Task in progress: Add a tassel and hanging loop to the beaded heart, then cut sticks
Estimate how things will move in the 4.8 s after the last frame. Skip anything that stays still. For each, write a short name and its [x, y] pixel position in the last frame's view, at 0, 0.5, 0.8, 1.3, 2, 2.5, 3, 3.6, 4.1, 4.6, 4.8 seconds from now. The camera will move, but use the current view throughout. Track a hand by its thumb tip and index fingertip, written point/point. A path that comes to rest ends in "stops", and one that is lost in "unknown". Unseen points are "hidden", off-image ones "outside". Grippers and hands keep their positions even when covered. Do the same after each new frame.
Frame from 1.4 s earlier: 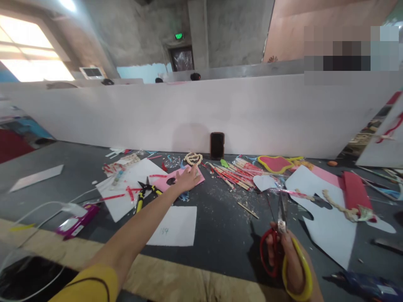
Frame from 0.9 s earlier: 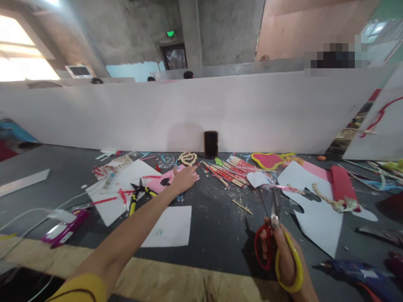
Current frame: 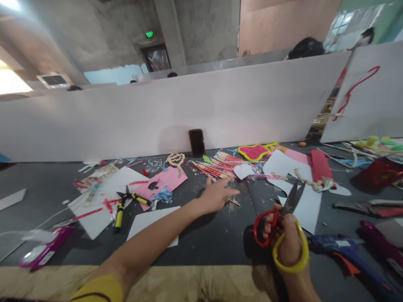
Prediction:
scissors with red and yellow handles: [283, 220] [285, 223] [285, 222] [282, 220] [278, 219] [279, 218] [258, 220] [250, 225] [254, 228] stops
left hand: [225, 197]/[238, 192] [229, 178]/[234, 175] [230, 206]/[230, 201] [232, 197]/[233, 195] [230, 200]/[229, 200] [220, 205]/[227, 198] [180, 214]/[187, 206] [180, 220]/[174, 224] [172, 207]/[179, 196] [217, 213]/[227, 195] [181, 188]/[204, 180]
right hand: [285, 212]/[275, 206] [288, 214]/[279, 207] [286, 213]/[276, 207] [280, 212]/[273, 207] [274, 210]/[269, 206] [275, 208]/[270, 205] [246, 226]/[251, 209] [252, 233]/[243, 219] [243, 218]/[233, 199] [188, 232]/[180, 217] [231, 179]/[230, 168]

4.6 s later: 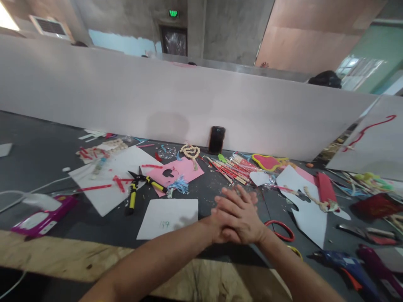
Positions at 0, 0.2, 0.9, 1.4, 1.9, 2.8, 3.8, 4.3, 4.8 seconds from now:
long wooden chopstick: hidden hidden [225, 169] [205, 206] [204, 206] [205, 209] [203, 209] [207, 207] [212, 214]
long wooden chopstick: hidden hidden [225, 170] [206, 207] [205, 206] [206, 208] [204, 209] [208, 207] [213, 214]
red and clear chopstick wrapper: hidden hidden [225, 169] [204, 204] [203, 202] [204, 205] [202, 207] [208, 208] [212, 215]
left hand: [251, 217]/[261, 202] [220, 186]/[239, 182] [205, 204]/[207, 198] [193, 175]/[196, 175] [192, 178]/[198, 179] [195, 180]/[200, 185] [193, 178]/[195, 181] [200, 184]/[204, 192] [210, 191]/[214, 200]
right hand: [219, 230]/[210, 213] [257, 186]/[256, 175] [233, 178]/[236, 177] [218, 224]/[217, 230] [218, 231]/[212, 227] [218, 234]/[213, 230] [214, 235]/[210, 231] [215, 233]/[215, 239] [223, 226]/[226, 241]

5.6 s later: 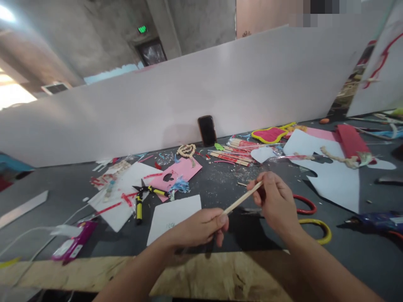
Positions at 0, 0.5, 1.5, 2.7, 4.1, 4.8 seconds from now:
long wooden chopstick: [242, 199] [241, 208] [233, 195] [217, 184] [224, 195] [226, 195]
long wooden chopstick: [242, 200] [241, 211] [234, 196] [223, 185] [229, 196] [230, 195]
red and clear chopstick wrapper: [211, 226] [182, 193] hidden hidden hidden hidden
blue hot glue gun: [383, 224] [383, 224] [383, 224] [383, 224] outside [360, 192]
left hand: [228, 216]/[226, 233] [186, 192]/[187, 185] [222, 203]/[228, 201] [212, 194]/[213, 197] [219, 203]/[219, 203] [220, 206]/[220, 202]
right hand: [266, 170]/[260, 180] [268, 172]/[263, 180] [249, 179]/[245, 184] [300, 175]/[300, 190] outside [373, 199]/[365, 190]

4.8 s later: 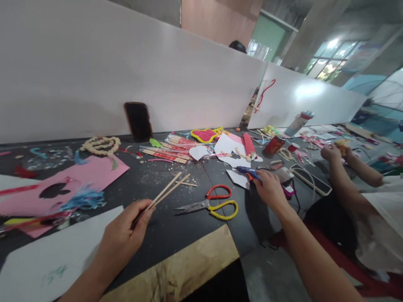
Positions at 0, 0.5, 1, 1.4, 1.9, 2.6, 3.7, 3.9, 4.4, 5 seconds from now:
scissors with red and yellow handles: [211, 204] [203, 205] [204, 205] [210, 204] [205, 183] [203, 163] [184, 174] [177, 182] [176, 187] [178, 186]
long wooden chopstick: [160, 195] [152, 191] [151, 185] [149, 187] [139, 181] [185, 184] [117, 226] [110, 221] [120, 231] [126, 240]
long wooden chopstick: [166, 194] [158, 191] [158, 185] [155, 187] stops
left hand: [151, 210]/[152, 204] [146, 206]/[144, 207] [149, 201]/[150, 196] [145, 202]/[145, 196] [139, 198]/[142, 187] [159, 201]/[164, 200] [131, 190]/[138, 183] [122, 187]/[127, 179] [137, 192]/[141, 189] [147, 199]/[150, 191]
right hand: [255, 178]/[253, 173] [209, 213]/[201, 203] [219, 205]/[205, 195] [217, 210]/[212, 188] [191, 203]/[195, 175] [195, 167]/[199, 162] [184, 183]/[189, 163] [177, 189]/[182, 173] [176, 192]/[178, 177] [176, 199]/[176, 181]

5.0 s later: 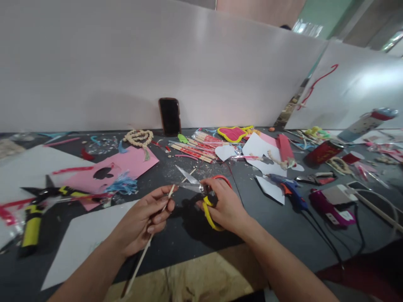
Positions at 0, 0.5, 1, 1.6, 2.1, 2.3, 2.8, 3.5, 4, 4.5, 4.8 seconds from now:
scissors with red and yellow handles: [205, 193] [206, 195] [206, 194] [213, 214] [220, 229] [231, 229] [237, 237] [237, 191] [214, 198] [206, 210] [206, 212]
long wooden chopstick: [151, 237] [153, 241] [158, 239] [173, 271] [176, 284] [184, 269] outside [124, 225] [136, 215] [154, 227] [159, 230]
left hand: [173, 199]/[176, 190] [174, 197]/[177, 198] [175, 197]/[179, 197] [199, 228]/[199, 235] [203, 236]/[203, 240] [201, 246]/[200, 247] [183, 260]/[185, 238] [154, 201]/[168, 188] [160, 192]/[168, 182] [177, 197]/[178, 198] [183, 204]/[184, 204]
right hand: [200, 203]/[201, 184] [199, 204]/[201, 185] [201, 202]/[202, 184] [198, 225]/[199, 207] [204, 244]/[205, 222] [214, 238]/[215, 218] [217, 252]/[217, 230] [218, 204]/[225, 175] [203, 207]/[207, 184] [195, 224]/[197, 197] [196, 232]/[195, 201]

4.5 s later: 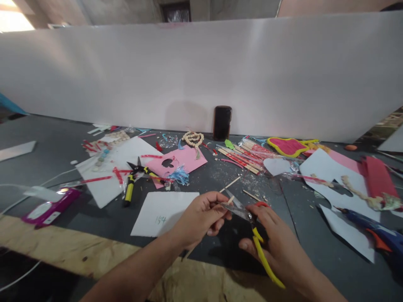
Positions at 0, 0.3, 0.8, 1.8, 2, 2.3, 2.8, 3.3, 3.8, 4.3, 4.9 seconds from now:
scissors with red and yellow handles: [253, 226] [254, 229] [251, 236] [252, 240] [253, 243] [254, 238] [252, 236] [249, 233] [254, 224] [251, 238] [252, 230]
long wooden chopstick: [208, 225] [210, 229] [210, 228] [211, 232] [210, 232] [210, 231] [207, 232] [211, 242] [214, 215] [208, 221] [212, 220]
left hand: [231, 205]/[229, 205] [234, 212]/[232, 212] [234, 214]/[231, 218] [237, 226]/[231, 223] [236, 227]/[230, 224] [236, 221]/[232, 219] [235, 222]/[229, 219] [239, 222]/[232, 220] [232, 210]/[231, 207] [230, 216]/[232, 226] [235, 214]/[234, 214]
right hand: [241, 237]/[244, 209] [241, 246]/[242, 213] [238, 242]/[238, 218] [236, 255]/[239, 218] [236, 251]/[238, 220] [242, 238]/[240, 222] [235, 257]/[237, 215] [237, 238]/[240, 218] [250, 241]/[246, 204] [239, 252]/[243, 216] [242, 231]/[242, 211]

